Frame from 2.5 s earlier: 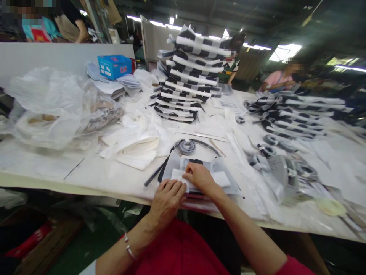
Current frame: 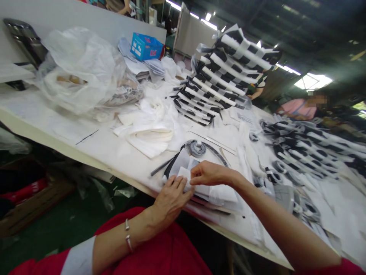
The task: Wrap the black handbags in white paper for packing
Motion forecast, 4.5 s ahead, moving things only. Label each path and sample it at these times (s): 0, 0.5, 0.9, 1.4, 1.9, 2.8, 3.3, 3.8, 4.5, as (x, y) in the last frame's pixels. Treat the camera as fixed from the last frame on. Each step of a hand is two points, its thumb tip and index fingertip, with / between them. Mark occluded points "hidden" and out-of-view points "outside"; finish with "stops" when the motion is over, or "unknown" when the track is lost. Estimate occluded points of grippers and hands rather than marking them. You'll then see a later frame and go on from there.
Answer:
right hand: (193, 184)/(197, 186) (189, 184)/(190, 182) (185, 180)/(189, 172) (193, 165)/(197, 149) (214, 167)/(217, 158) (218, 179)/(217, 172) (222, 175)/(222, 166) (222, 193)/(220, 185) (227, 189)/(224, 185)

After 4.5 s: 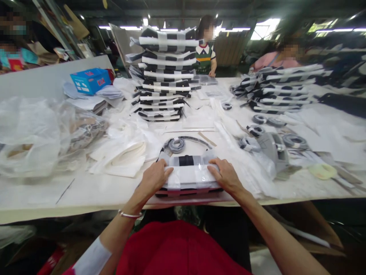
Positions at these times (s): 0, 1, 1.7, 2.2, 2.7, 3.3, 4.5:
black handbag wrapped in white paper: (188, 174) (187, 174) (187, 173) (187, 173) (187, 173) (187, 173) (186, 164)
left hand: (169, 168)/(166, 168) (169, 171)/(172, 165) (201, 188)/(199, 170) (200, 193)/(201, 173) (195, 196)/(190, 170) (178, 196)/(171, 171) (151, 166)/(157, 164)
right hand: (210, 166)/(209, 164) (209, 175)/(207, 166) (208, 152)/(208, 152) (210, 154)/(209, 150) (205, 179)/(201, 167) (196, 192)/(191, 172) (202, 177)/(195, 160)

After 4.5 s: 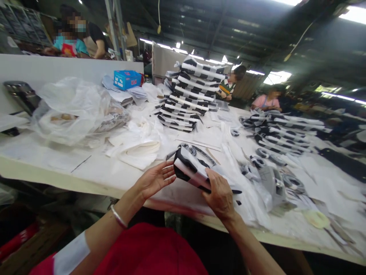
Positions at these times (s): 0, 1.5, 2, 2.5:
black handbag wrapped in white paper: (196, 171) (197, 184) (199, 182) (197, 181)
right hand: (207, 187)/(206, 169) (210, 209)/(209, 206) unknown

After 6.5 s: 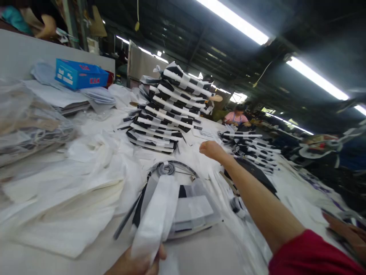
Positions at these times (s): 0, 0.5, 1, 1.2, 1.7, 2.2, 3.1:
bundle of long white paper strips: (156, 218) (160, 209) (152, 239) (147, 259) outside outside (142, 243)
left hand: (156, 267)/(170, 263) (171, 225)/(180, 225) unknown
right hand: (201, 152)/(200, 152) (198, 167)/(199, 169) (196, 188)/(199, 194) (183, 260)/(185, 274) outside (202, 258)/(202, 268) (162, 211)/(161, 206)

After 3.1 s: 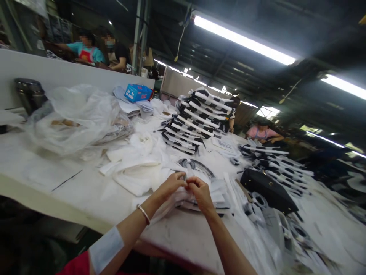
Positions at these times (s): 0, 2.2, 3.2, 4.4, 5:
bundle of long white paper strips: (174, 199) (177, 202) (178, 202) (175, 206) (174, 209)
right hand: (188, 182)/(187, 180) (186, 188)/(186, 188) (192, 183)/(198, 191) (189, 180)/(188, 183) (190, 184)/(191, 183)

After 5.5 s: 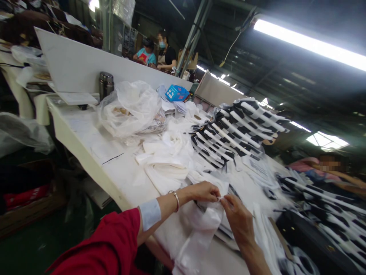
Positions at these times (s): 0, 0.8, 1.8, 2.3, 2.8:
bundle of long white paper strips: (203, 220) (204, 209) (194, 132) (183, 168) (183, 173)
stack of white paper sheets: (163, 171) (162, 169) (98, 150) (139, 131) (167, 119)
left hand: (215, 201)/(218, 201) (177, 165)/(180, 162) (82, 137)/(80, 134) unknown
right hand: (222, 200)/(223, 200) (223, 202)/(227, 200) (207, 117)/(218, 111) (184, 140)/(186, 143) (184, 145)/(183, 148)

